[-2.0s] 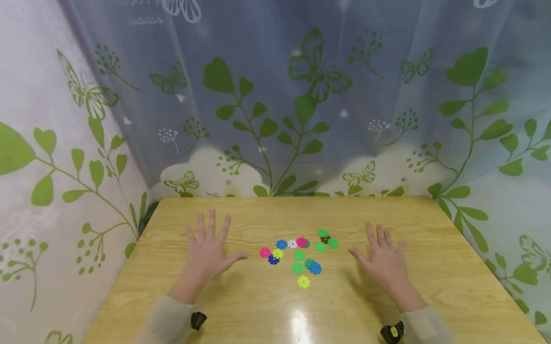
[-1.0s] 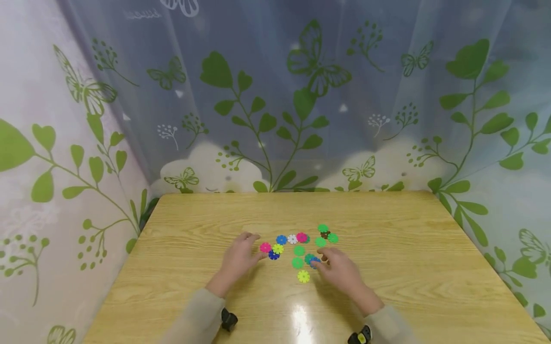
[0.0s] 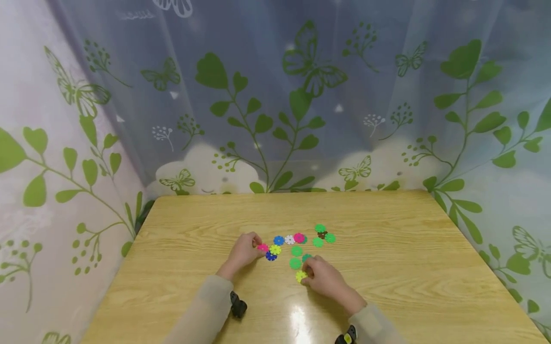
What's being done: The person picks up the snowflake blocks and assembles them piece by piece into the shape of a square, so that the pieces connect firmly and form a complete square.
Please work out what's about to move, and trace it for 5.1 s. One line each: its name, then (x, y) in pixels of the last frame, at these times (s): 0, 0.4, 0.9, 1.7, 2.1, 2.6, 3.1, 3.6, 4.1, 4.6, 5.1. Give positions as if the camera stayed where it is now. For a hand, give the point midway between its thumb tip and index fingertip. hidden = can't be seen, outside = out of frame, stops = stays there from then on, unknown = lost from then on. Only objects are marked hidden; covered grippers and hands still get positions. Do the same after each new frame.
pink snowflake block: (263, 248) (262, 249) (259, 248) (265, 254) (272, 250) (276, 247) (280, 249) (284, 247) (282, 245) (277, 242) (273, 241)
yellow snowflake block: (301, 276) (301, 278) (302, 274) (301, 258) (297, 249) (290, 246) (289, 245) (291, 242) (290, 241) (285, 240) (282, 238)
left hand: (265, 244) (264, 247) (261, 244) (266, 244) (272, 241) (276, 238) (279, 240) (285, 236) (283, 235) (279, 234) (277, 233)
right hand: (301, 271) (301, 273) (301, 267) (301, 254) (297, 246) (291, 241) (289, 243) (292, 239) (296, 237) (307, 239) (312, 249)

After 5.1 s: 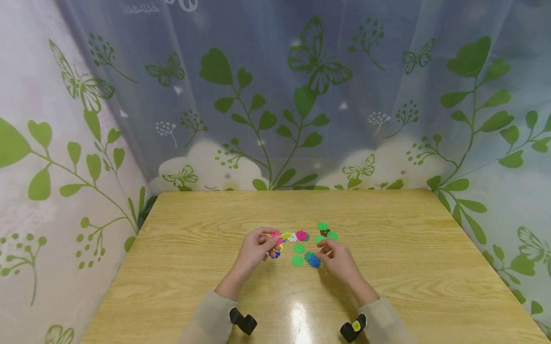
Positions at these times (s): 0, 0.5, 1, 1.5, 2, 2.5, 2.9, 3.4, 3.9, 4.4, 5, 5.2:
yellow snowflake block: (285, 236) (286, 238) (285, 238) (284, 239) (285, 238) (285, 238) (287, 239) (287, 242) (287, 240) (283, 242) (278, 245) (276, 244)
blue snowflake block: (315, 262) (314, 261) (315, 261) (311, 248) (307, 237) (303, 235) (298, 237) (296, 241) (297, 238) (293, 241) (289, 243) (287, 241)
left hand: (280, 231) (279, 232) (278, 232) (278, 233) (278, 232) (279, 233) (281, 233) (281, 235) (282, 234) (288, 235) stops
right hand: (315, 246) (312, 256) (313, 254) (310, 242) (307, 231) (304, 229) (299, 231) (297, 237) stops

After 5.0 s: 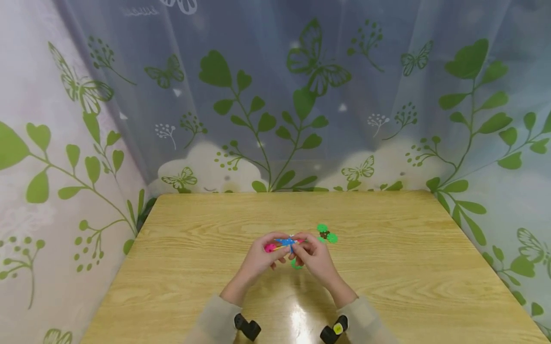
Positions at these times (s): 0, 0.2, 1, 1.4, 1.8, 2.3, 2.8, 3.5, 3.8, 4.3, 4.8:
pink snowflake block: (270, 247) (267, 247) (265, 246) (262, 245) (263, 245) (264, 245) (265, 247) (270, 251) (268, 250) (261, 248) (259, 247)
blue snowflake block: (288, 245) (286, 243) (283, 243) (281, 242) (282, 241) (282, 241) (285, 244) (287, 251) (286, 248) (280, 243) (278, 242)
dark green snowflake block: hidden hidden (309, 259) (309, 259) (311, 257) (301, 248) (298, 241) (295, 248) (293, 245) (289, 242) (287, 240)
right hand: (291, 239) (295, 238) (307, 249) (308, 254) (307, 251) (302, 242) (299, 235) (294, 245) (293, 242) (295, 240) (298, 248)

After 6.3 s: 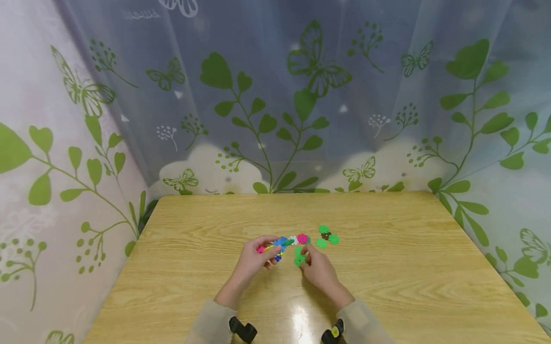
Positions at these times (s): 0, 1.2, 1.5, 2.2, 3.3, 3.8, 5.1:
pink snowflake block: (261, 249) (261, 249) (262, 249) (264, 251) (273, 268) (275, 285) (278, 292)
yellow snowflake block: (269, 248) (269, 246) (269, 246) (270, 250) hidden (281, 275) (281, 280)
blue snowflake block: (280, 245) (281, 244) (282, 244) (282, 249) (287, 253) (286, 265) (284, 270)
dark green snowflake block: (289, 242) (290, 241) (290, 241) (291, 247) (293, 246) (290, 256) hidden
light green snowflake block: (300, 260) (304, 239) (302, 238) (300, 245) (299, 239) (294, 248) (286, 249)
right hand: (300, 256) (303, 234) (302, 233) (299, 237) (302, 233) (296, 239) (304, 243)

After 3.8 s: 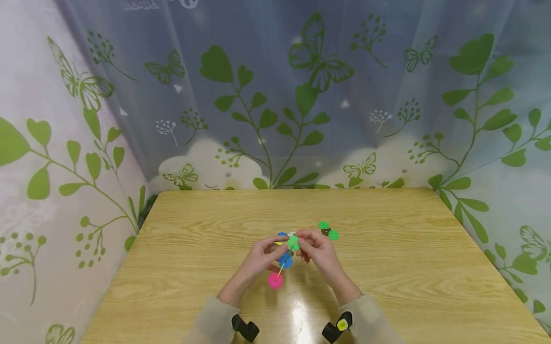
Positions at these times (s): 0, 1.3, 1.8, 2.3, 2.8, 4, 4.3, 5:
light green snowflake block: (294, 244) (287, 245) stops

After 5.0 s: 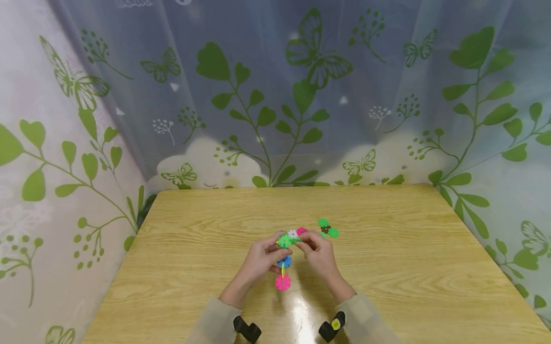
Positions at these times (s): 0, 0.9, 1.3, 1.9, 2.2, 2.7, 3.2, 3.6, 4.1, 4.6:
pink snowflake block: (283, 283) (281, 284) (278, 282) (267, 286) stops
yellow snowflake block: (283, 271) (282, 273) (279, 271) (269, 275) stops
blue snowflake block: (285, 262) (283, 264) (281, 262) (274, 266) (272, 266) stops
light green snowflake block: (284, 242) (283, 244) (282, 241) (275, 245) (272, 245) (271, 244) (272, 244) (274, 244) (273, 243) (270, 240)
light green snowflake block: (294, 241) (293, 243) (292, 242) (287, 246) (284, 246) (282, 246) (284, 247) (286, 248) (285, 248) (283, 244)
light green snowflake block: (333, 232) (333, 232) (333, 232) (333, 232) (333, 232) (333, 232) (333, 232) (333, 232) (332, 235) (320, 233)
right hand: (296, 239) (293, 242) (293, 240) (288, 244) (295, 242) (318, 234) (331, 229) (331, 227) (329, 231) (318, 230)

